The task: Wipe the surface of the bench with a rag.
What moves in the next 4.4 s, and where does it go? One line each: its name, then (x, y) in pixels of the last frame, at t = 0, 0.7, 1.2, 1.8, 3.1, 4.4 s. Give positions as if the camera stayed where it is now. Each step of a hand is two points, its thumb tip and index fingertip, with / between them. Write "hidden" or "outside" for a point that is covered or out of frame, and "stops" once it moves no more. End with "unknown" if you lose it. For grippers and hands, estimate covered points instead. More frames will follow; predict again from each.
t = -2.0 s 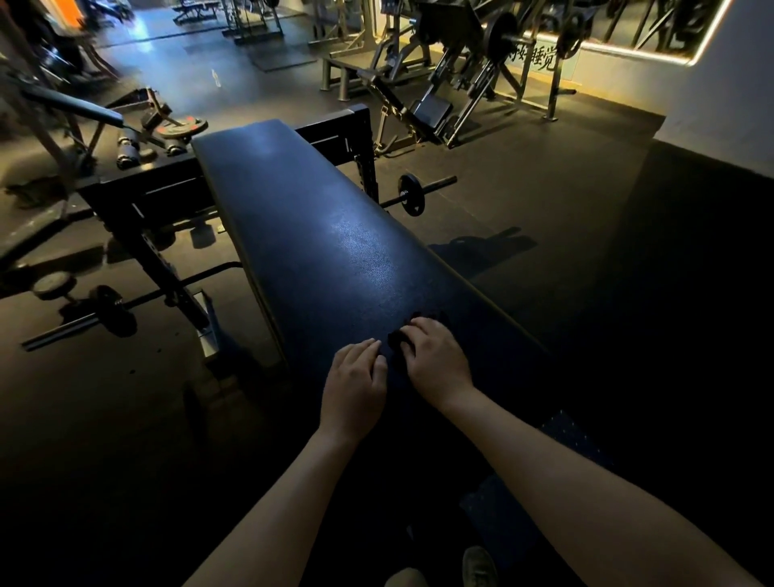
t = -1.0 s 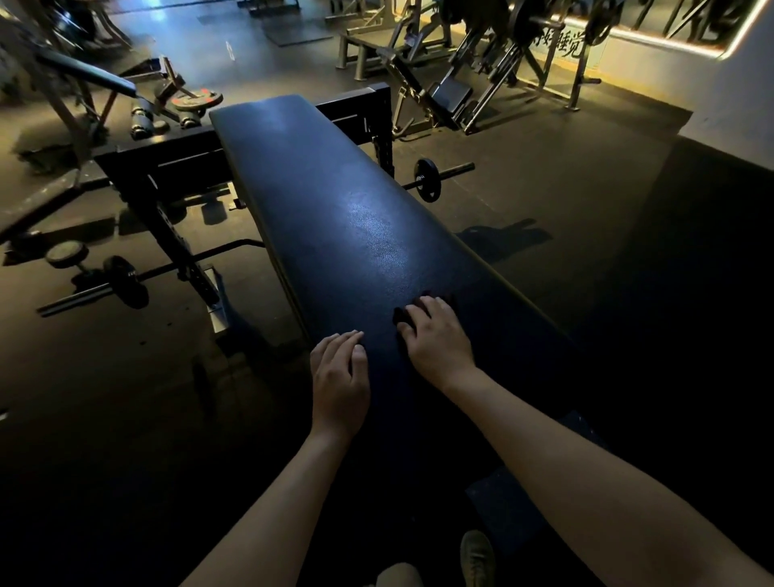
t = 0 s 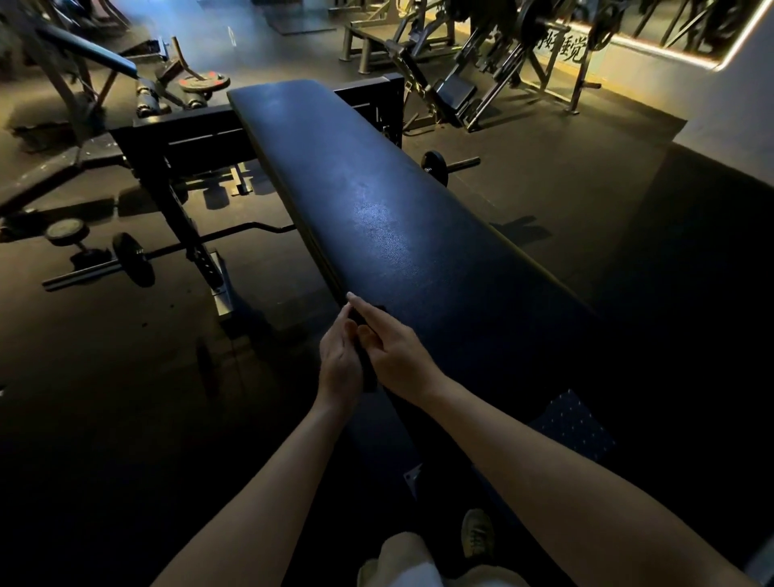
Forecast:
dark red-brown rag: (364, 343) (413, 358) (420, 355) (432, 371) (427, 398) (480, 370)
left hand: (356, 317)/(371, 306) (403, 363)/(404, 340) (401, 351)/(400, 340) (413, 362)/(397, 348) (414, 396)/(399, 372) (461, 369)/(450, 348)
right hand: (363, 331)/(348, 299) (425, 350)/(422, 338) (431, 357)/(422, 341) (444, 374)/(437, 355) (433, 401)/(413, 381) (485, 380)/(467, 365)

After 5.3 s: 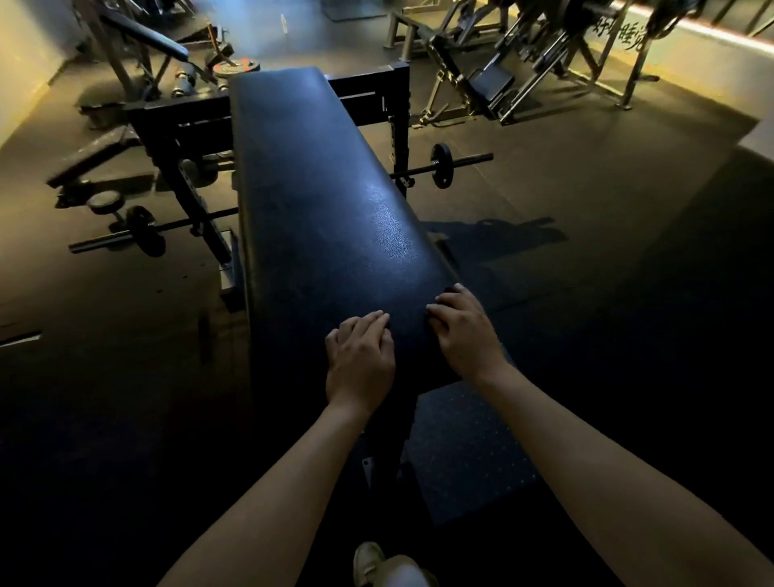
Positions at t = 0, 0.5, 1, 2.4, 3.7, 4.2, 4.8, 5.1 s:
dark red-brown rag: (433, 322) (422, 302) (364, 297) (285, 295) (439, 323) (462, 306) (478, 309) (476, 312)
left hand: (385, 331)/(384, 315) (371, 320)/(371, 311) (326, 314)/(324, 301) (261, 345)/(260, 319) (421, 322)/(417, 301) (442, 315)/(434, 301) (449, 315)/(439, 302) (450, 315)/(441, 302)
right hand: (433, 320)/(431, 311) (429, 298)/(424, 298) (363, 294)/(358, 293) (278, 295)/(281, 281) (446, 330)/(447, 312) (464, 312)/(466, 288) (475, 314)/(475, 291) (473, 313)/(474, 296)

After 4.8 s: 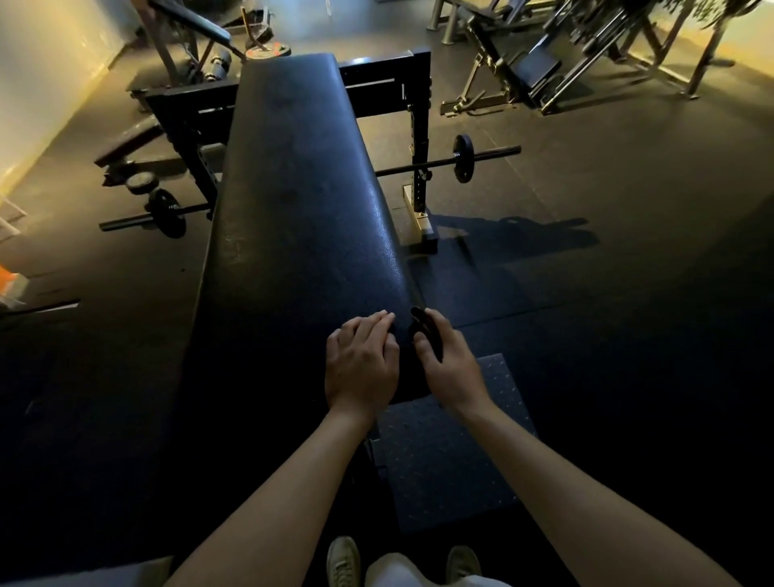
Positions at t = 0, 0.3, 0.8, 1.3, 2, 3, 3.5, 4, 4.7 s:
dark red-brown rag: (423, 329) (423, 331) (412, 326) (403, 296) (401, 285) (386, 250) (386, 237) (382, 225) (377, 212)
left hand: (387, 334)/(387, 316) (388, 334)/(388, 317) (387, 321)/(382, 302) (378, 303)/(373, 291) (341, 295)/(337, 286) (373, 267)/(367, 256) (376, 253)/(367, 245) (380, 240)/(371, 235) (365, 220)/(361, 219)
right hand: (418, 335)/(423, 309) (417, 333)/(424, 314) (407, 333)/(407, 309) (398, 297)/(397, 277) (365, 300)/(356, 281) (383, 246)/(385, 228) (388, 231)/(384, 217) (382, 221)/(380, 207) (378, 213)/(375, 199)

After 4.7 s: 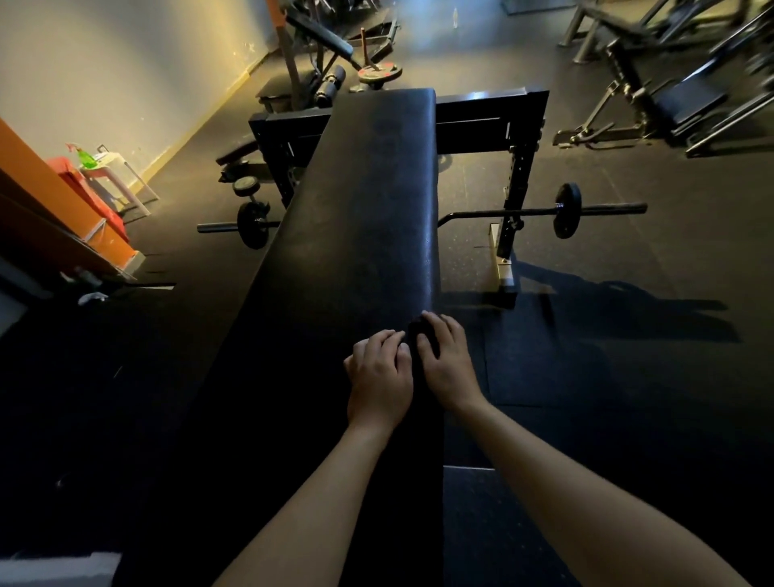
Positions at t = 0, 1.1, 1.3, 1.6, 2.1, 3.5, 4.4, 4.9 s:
dark red-brown rag: (420, 330) (417, 306) (416, 319) (421, 287) (425, 257) (425, 214) (427, 188) (433, 193)
left hand: (400, 343)/(399, 332) (406, 345)/(397, 325) (405, 336)/(397, 320) (411, 311)/(401, 295) (417, 269)/(406, 260) (420, 243)/(405, 234) (416, 206)/(407, 201) (418, 207)/(410, 201)
right hand: (420, 335)/(421, 312) (421, 302)/(423, 282) (418, 327)/(418, 302) (425, 291)/(421, 270) (429, 267)/(423, 249) (427, 210)/(425, 198) (434, 185)/(429, 173) (443, 196)/(436, 182)

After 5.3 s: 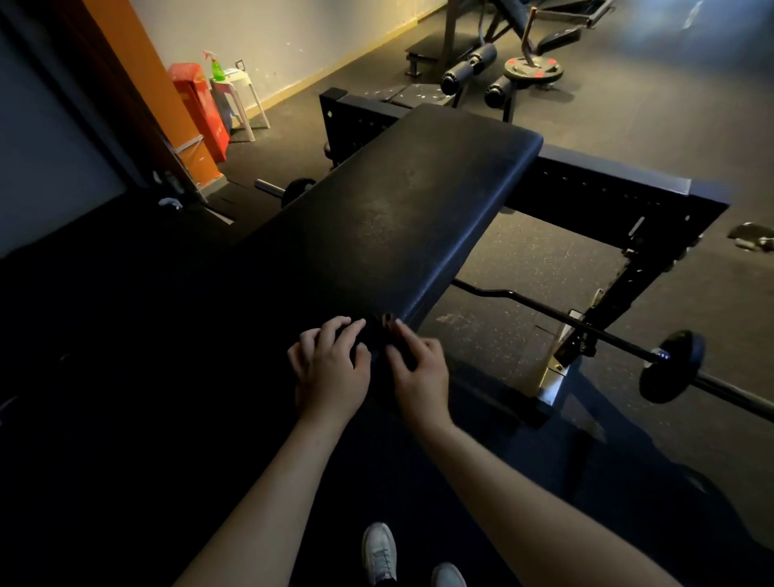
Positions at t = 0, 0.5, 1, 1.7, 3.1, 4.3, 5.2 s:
dark red-brown rag: (386, 329) (398, 297) (420, 269) (434, 258) (469, 220) (498, 196) (501, 180)
left hand: (359, 345)/(356, 323) (379, 311)/(380, 292) (393, 293)/(395, 272) (419, 263)/(420, 245) (449, 236)/(448, 221) (472, 211)/(471, 198) (489, 187)/(489, 176)
right hand: (393, 344)/(401, 316) (402, 306)/(412, 286) (422, 269)/(432, 254) (437, 267)/(448, 249) (472, 220)/(479, 211) (501, 192)/(503, 187) (506, 181)/(511, 174)

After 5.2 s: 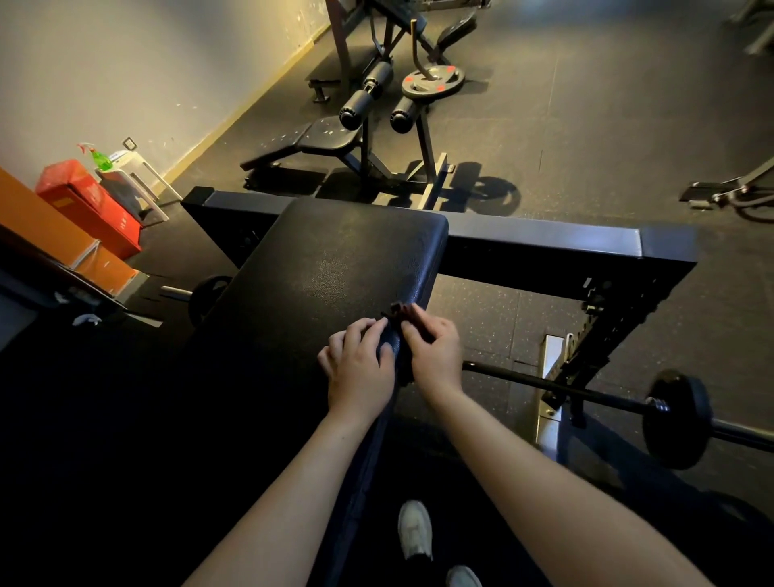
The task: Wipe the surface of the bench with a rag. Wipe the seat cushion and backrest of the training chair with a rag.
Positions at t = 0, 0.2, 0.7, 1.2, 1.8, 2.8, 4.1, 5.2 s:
dark red-brown rag: (400, 320) (406, 314) (416, 274) (424, 248) (439, 213) outside outside (678, 62)
left hand: (385, 343)/(383, 320) (389, 330)/(387, 309) (400, 280)/(398, 261) (408, 257)/(408, 239) (426, 230)/(428, 214) outside outside (664, 57)/(657, 53)
right hand: (406, 323)/(412, 305) (409, 315)/(414, 299) (422, 279)/(428, 265) (429, 254)/(433, 237) (445, 213)/(443, 205) outside outside (674, 47)/(672, 40)

